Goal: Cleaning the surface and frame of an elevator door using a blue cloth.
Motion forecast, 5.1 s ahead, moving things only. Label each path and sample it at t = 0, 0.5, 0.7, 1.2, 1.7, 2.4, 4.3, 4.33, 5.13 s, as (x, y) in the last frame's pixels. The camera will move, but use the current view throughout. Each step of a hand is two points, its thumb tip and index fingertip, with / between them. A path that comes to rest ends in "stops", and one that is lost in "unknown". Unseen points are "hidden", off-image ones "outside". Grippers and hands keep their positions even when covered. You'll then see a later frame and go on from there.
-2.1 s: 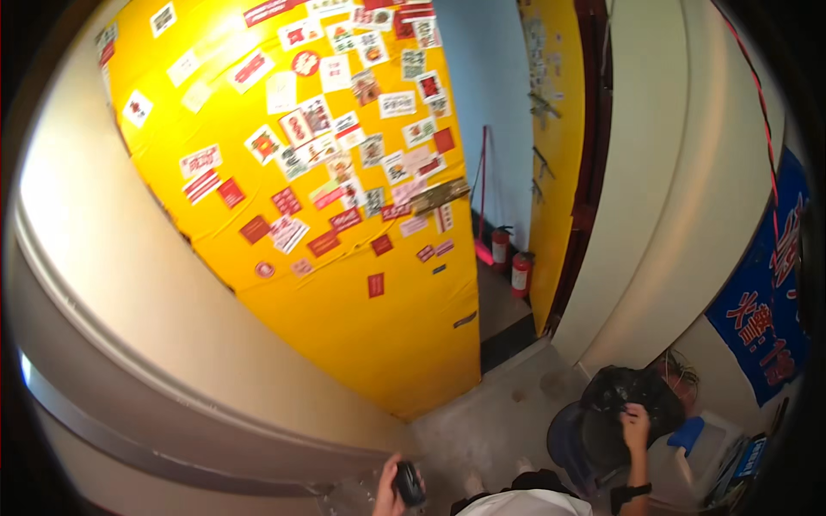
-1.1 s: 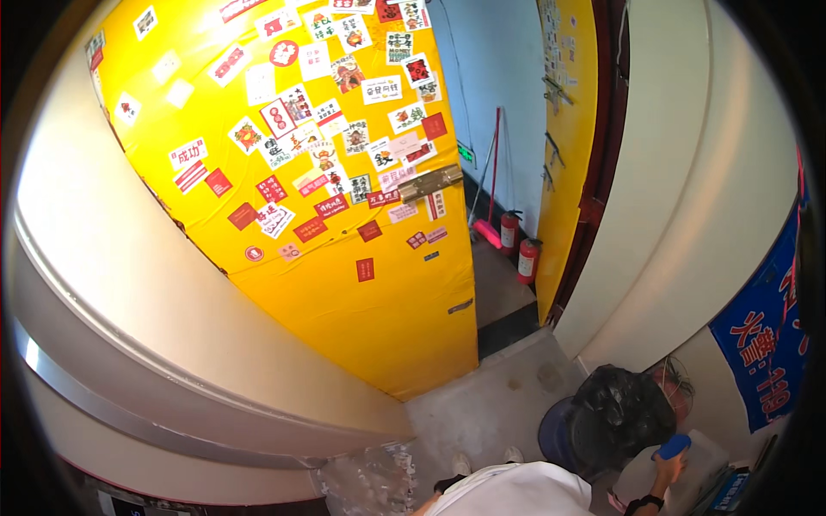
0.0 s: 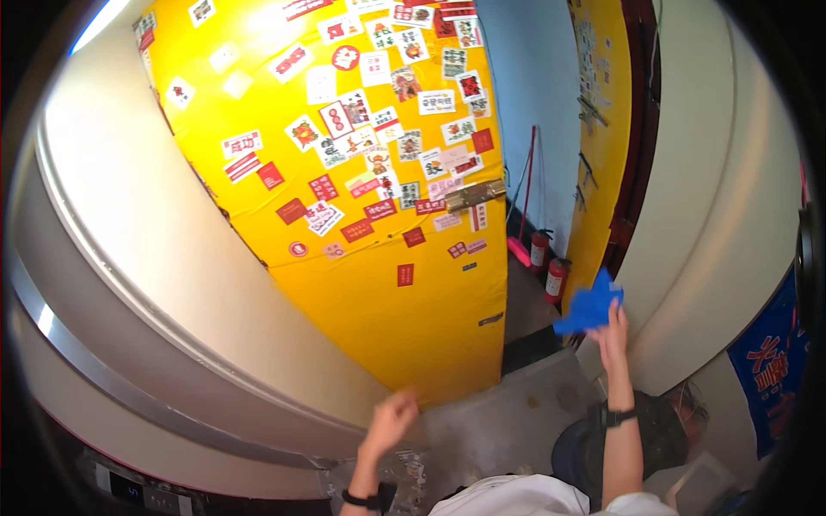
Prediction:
blue cloth: (590, 307) (454, 134) (469, 132) (462, 128) (388, 159) (472, 157) (465, 130) (469, 131) (366, 153)
left hand: (415, 406)/(413, 394) (326, 209)/(293, 190) (329, 214)/(295, 193) unknown
right hand: (617, 299)/(604, 295) (427, 157)/(425, 130) (446, 148)/(462, 110) (428, 137)/(461, 100) (366, 187)/(365, 141) (451, 161)/(486, 132) (437, 132)/(463, 100) (441, 134)/(467, 102) (332, 174)/(353, 131)

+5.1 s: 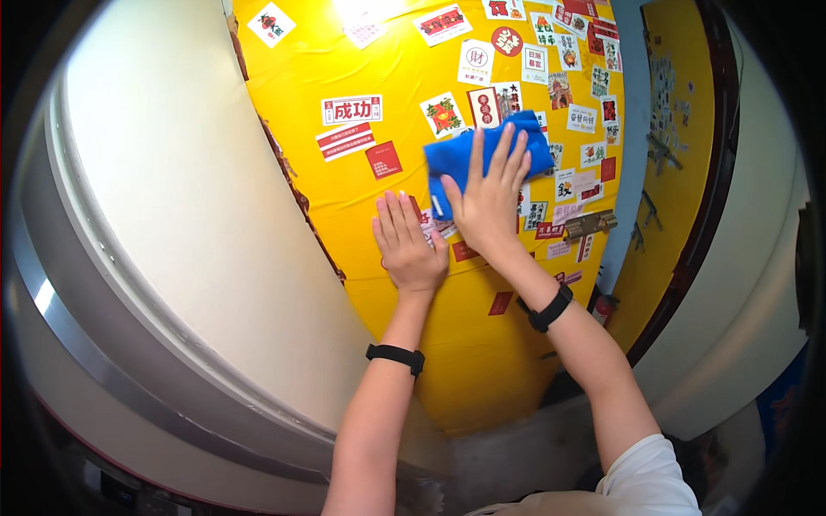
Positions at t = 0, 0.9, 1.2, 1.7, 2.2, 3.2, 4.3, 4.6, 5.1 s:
blue cloth: (488, 160) (591, 168) (581, 186) (496, 169) (367, 196) (589, 183) (391, 244) (424, 247) (584, 193)
right hand: (448, 177)/(486, 131) (568, 163)/(609, 146) (557, 182)/(599, 165) (459, 175)/(509, 141) (345, 227)/(351, 178) (567, 176)/(603, 157) (368, 276)/(362, 235) (403, 278)/(401, 236) (559, 187)/(599, 173)

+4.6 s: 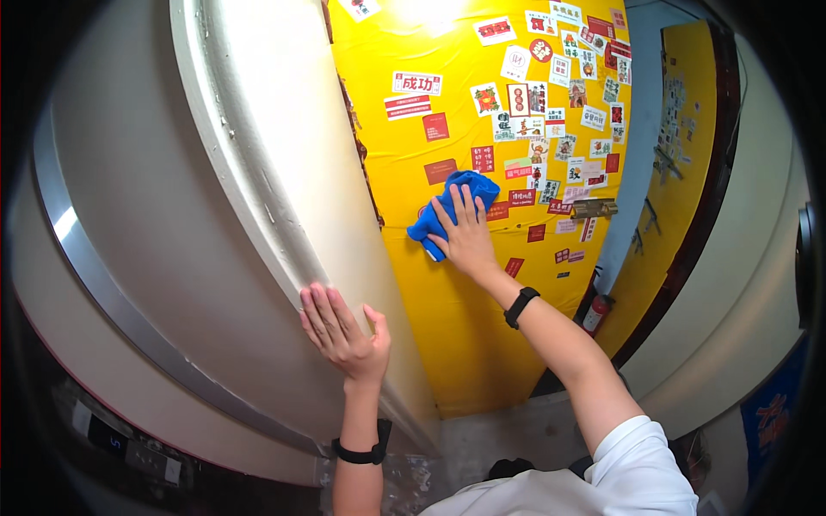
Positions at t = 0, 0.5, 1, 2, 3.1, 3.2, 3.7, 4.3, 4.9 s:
blue cloth: (453, 210) (592, 183) (568, 149) (440, 197) (563, 140) (548, 136) (412, 183) (500, 195) (597, 161)
right hand: (431, 236)/(435, 199) (571, 175)/(606, 168) (547, 133)/(587, 135) (412, 219)/(426, 180) (544, 121)/(583, 126) (527, 117)/(569, 117) (380, 207)/(390, 167) (471, 212)/(490, 174) (584, 141)/(617, 148)

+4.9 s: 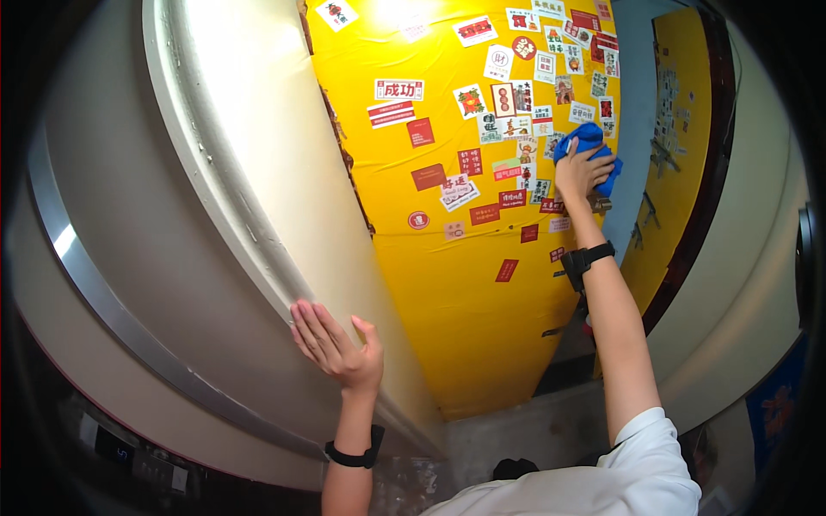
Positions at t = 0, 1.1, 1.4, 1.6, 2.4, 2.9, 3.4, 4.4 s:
blue cloth: (587, 157) (454, 197) (518, 189) (568, 179) (455, 145) (448, 200) (441, 243) (486, 164)
right hand: (573, 137)/(608, 142) (426, 220)/(437, 180) (485, 206)/(507, 169) (540, 179)/(573, 155) (414, 151)/(453, 117) unknown

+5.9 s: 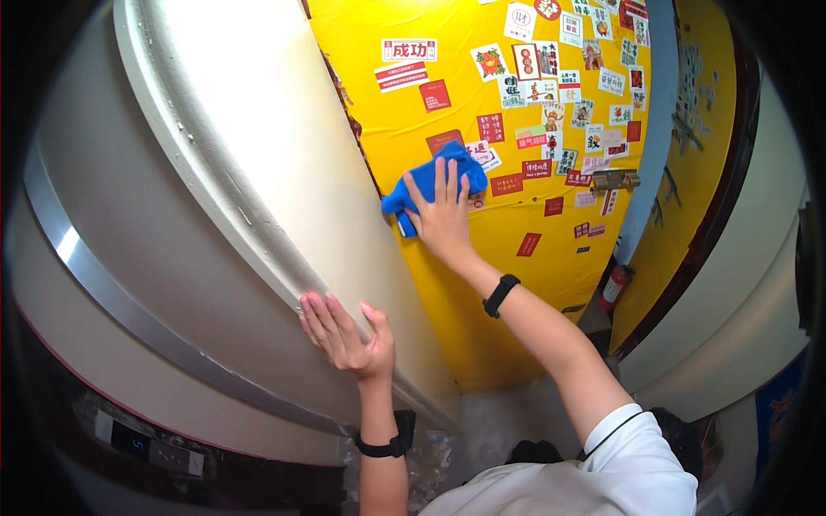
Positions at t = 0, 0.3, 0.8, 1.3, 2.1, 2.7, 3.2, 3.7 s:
blue cloth: (434, 184) (473, 215) (599, 222) (595, 235) (547, 222) (433, 226) (514, 259) (586, 253)
left hand: (356, 307)/(322, 291) (356, 309)/(320, 293) (343, 313)/(308, 298) (334, 322)/(299, 307) (348, 320)/(307, 308) (357, 316)/(321, 301) (351, 318)/(312, 304) (347, 318)/(305, 307)
right hand: (406, 211)/(406, 174) (446, 235)/(449, 201) (583, 216)/(612, 205) (586, 228)/(609, 216) (532, 218)/(549, 200) (415, 247)/(401, 224) (492, 267)/(508, 244) (573, 253)/(596, 238)

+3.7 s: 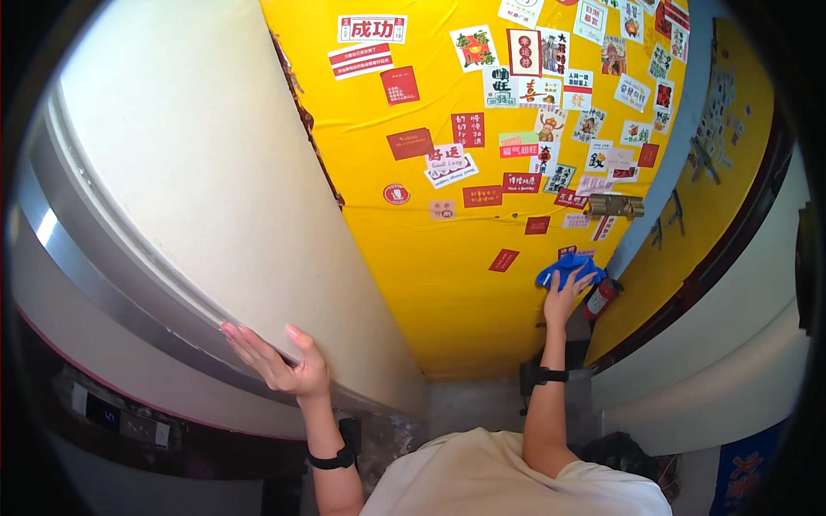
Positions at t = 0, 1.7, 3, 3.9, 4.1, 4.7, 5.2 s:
blue cloth: (570, 272) (448, 285) (411, 234) (474, 296) (528, 293) (542, 230) (425, 244)
right hand: (556, 270)/(584, 258) (436, 298)/(423, 276) (397, 250)/(392, 222) (460, 303)/(464, 284) (511, 292)/(525, 280) (522, 223)/(539, 213) (398, 253)/(408, 226)

